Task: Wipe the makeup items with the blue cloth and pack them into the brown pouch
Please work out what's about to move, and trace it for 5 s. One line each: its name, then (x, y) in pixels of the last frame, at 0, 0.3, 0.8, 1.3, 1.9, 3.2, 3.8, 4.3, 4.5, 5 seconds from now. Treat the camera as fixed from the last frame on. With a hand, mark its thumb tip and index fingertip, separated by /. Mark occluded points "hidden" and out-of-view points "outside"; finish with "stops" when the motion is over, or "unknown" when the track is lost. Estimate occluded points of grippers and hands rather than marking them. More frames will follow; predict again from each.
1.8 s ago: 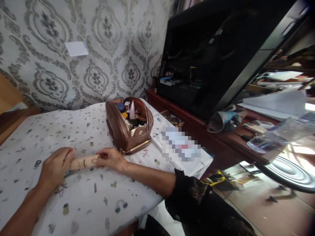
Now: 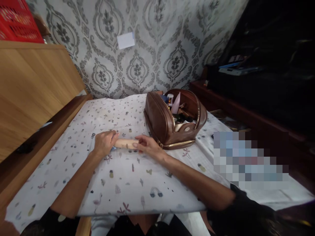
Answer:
beige cosmetic tube: (123, 144) (123, 143) (123, 142) (133, 143) (129, 146) stops
blue cloth: (113, 148) (113, 148) (101, 139) (130, 137) (126, 142) stops
left hand: (116, 133)/(114, 139) (116, 133)/(114, 138) (96, 122)/(100, 126) (132, 138)/(133, 136) (129, 147)/(129, 143) (127, 149)/(126, 142) stops
right hand: (131, 145)/(133, 141) (130, 146)/(135, 146) (132, 143)/(132, 136) (132, 146)/(136, 136) (134, 139)/(140, 143) (140, 146)/(137, 131) (135, 146)/(135, 133) (134, 142)/(135, 134) (134, 143)/(134, 133) (134, 142)/(136, 139)

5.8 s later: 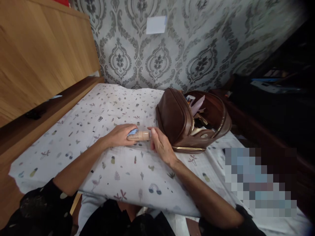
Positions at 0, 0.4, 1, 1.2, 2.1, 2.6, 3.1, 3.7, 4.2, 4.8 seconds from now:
blue cloth: (133, 132) (133, 132) (133, 133) (133, 133) (133, 133) (135, 133) (143, 127) (140, 127) (137, 126) (133, 125)
left hand: (133, 141)/(134, 134) (134, 141)/(133, 136) (134, 141)/(134, 136) (134, 142)/(135, 135) (134, 141)/(134, 136) (140, 141)/(144, 136) (138, 123)/(135, 116) (136, 118)/(131, 117) unknown
right hand: (151, 129)/(144, 133) (144, 136)/(143, 130) (143, 138)/(143, 128) (146, 134)/(143, 132) (145, 136)/(143, 131) (147, 131)/(144, 129) (138, 145)/(136, 140) (143, 135)/(145, 131) (141, 139)/(139, 137) (142, 137)/(143, 137)

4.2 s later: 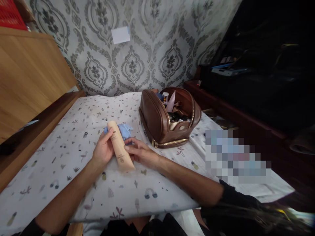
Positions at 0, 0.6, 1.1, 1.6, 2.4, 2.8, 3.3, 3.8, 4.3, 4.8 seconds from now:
beige cosmetic tube: (120, 147) (126, 142) (133, 152) (123, 154) (122, 149) (127, 145) (133, 136) (130, 137) (129, 137) (128, 139)
blue cloth: (119, 135) (116, 134) (124, 130) (111, 141) (106, 134) (115, 134) (129, 136) (119, 129) (125, 132) (125, 135)
right hand: (124, 147)/(125, 144) (125, 145)/(128, 144) (126, 142)/(127, 141) (120, 159)/(121, 152) (123, 153)/(123, 148) (126, 145)/(125, 142) (134, 131)/(131, 133) (131, 135)/(128, 130) (132, 131)/(127, 131) (130, 136)/(125, 133)

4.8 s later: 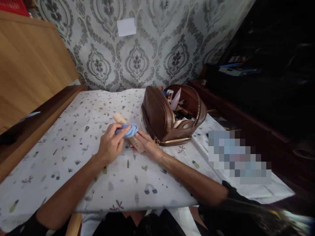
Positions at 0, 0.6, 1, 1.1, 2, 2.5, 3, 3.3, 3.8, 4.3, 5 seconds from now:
beige cosmetic tube: (130, 134) (126, 134) (129, 137) (129, 137) (128, 138) (128, 141) (128, 139) (128, 137) (123, 133) (122, 140) (124, 137)
blue cloth: (128, 130) (110, 126) (108, 125) (107, 125) (107, 131) (107, 131) (106, 130) (106, 129) (108, 127) (102, 125) (103, 126)
left hand: (118, 134)/(130, 125) (109, 122)/(114, 117) (109, 119)/(110, 119) (110, 119)/(109, 118) (109, 126)/(112, 121) (111, 122)/(112, 118) unknown
right hand: (132, 132)/(127, 129) (130, 137)/(126, 127) (133, 134)/(125, 130) (133, 134)/(125, 130) (133, 135)/(125, 137) (131, 136)/(125, 136) (134, 133)/(124, 140) (131, 136)/(125, 133) (126, 148)/(129, 129) (128, 152)/(123, 145) (128, 139)/(123, 135)

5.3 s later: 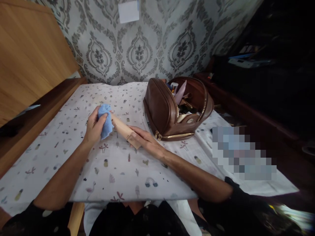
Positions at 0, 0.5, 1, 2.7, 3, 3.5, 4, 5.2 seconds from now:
beige cosmetic tube: (126, 132) (128, 125) (123, 129) (129, 137) (137, 133) (127, 137) (135, 134) (127, 141)
blue cloth: (105, 121) (129, 131) hidden (118, 137) (130, 133) (115, 140) (128, 132) (123, 129)
left hand: (108, 114)/(109, 113) (130, 132)/(134, 123) unknown
right hand: (130, 133)/(124, 127) (134, 128)/(128, 127) (129, 136)/(123, 131) (136, 124)/(140, 127) (135, 127)/(136, 123) (134, 127)/(134, 125) (132, 130)/(139, 132) (130, 132)/(134, 138)

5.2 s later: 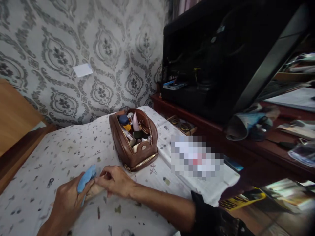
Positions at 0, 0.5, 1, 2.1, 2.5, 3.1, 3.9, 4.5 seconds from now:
beige cosmetic tube: (94, 190) (81, 194) (101, 133) (130, 123) (130, 126) (128, 125) (132, 129) (129, 127)
blue cloth: (87, 178) (61, 170) hidden (88, 181) (89, 181) stops
left hand: (89, 180)/(90, 183) (67, 173)/(71, 170) unknown
right hand: (92, 181)/(100, 184) (94, 182)/(100, 182) (130, 135)/(128, 148) (136, 129)/(140, 125) (137, 131)/(139, 129) (132, 129)/(131, 126) (133, 115)/(130, 114) (133, 136)/(129, 124)

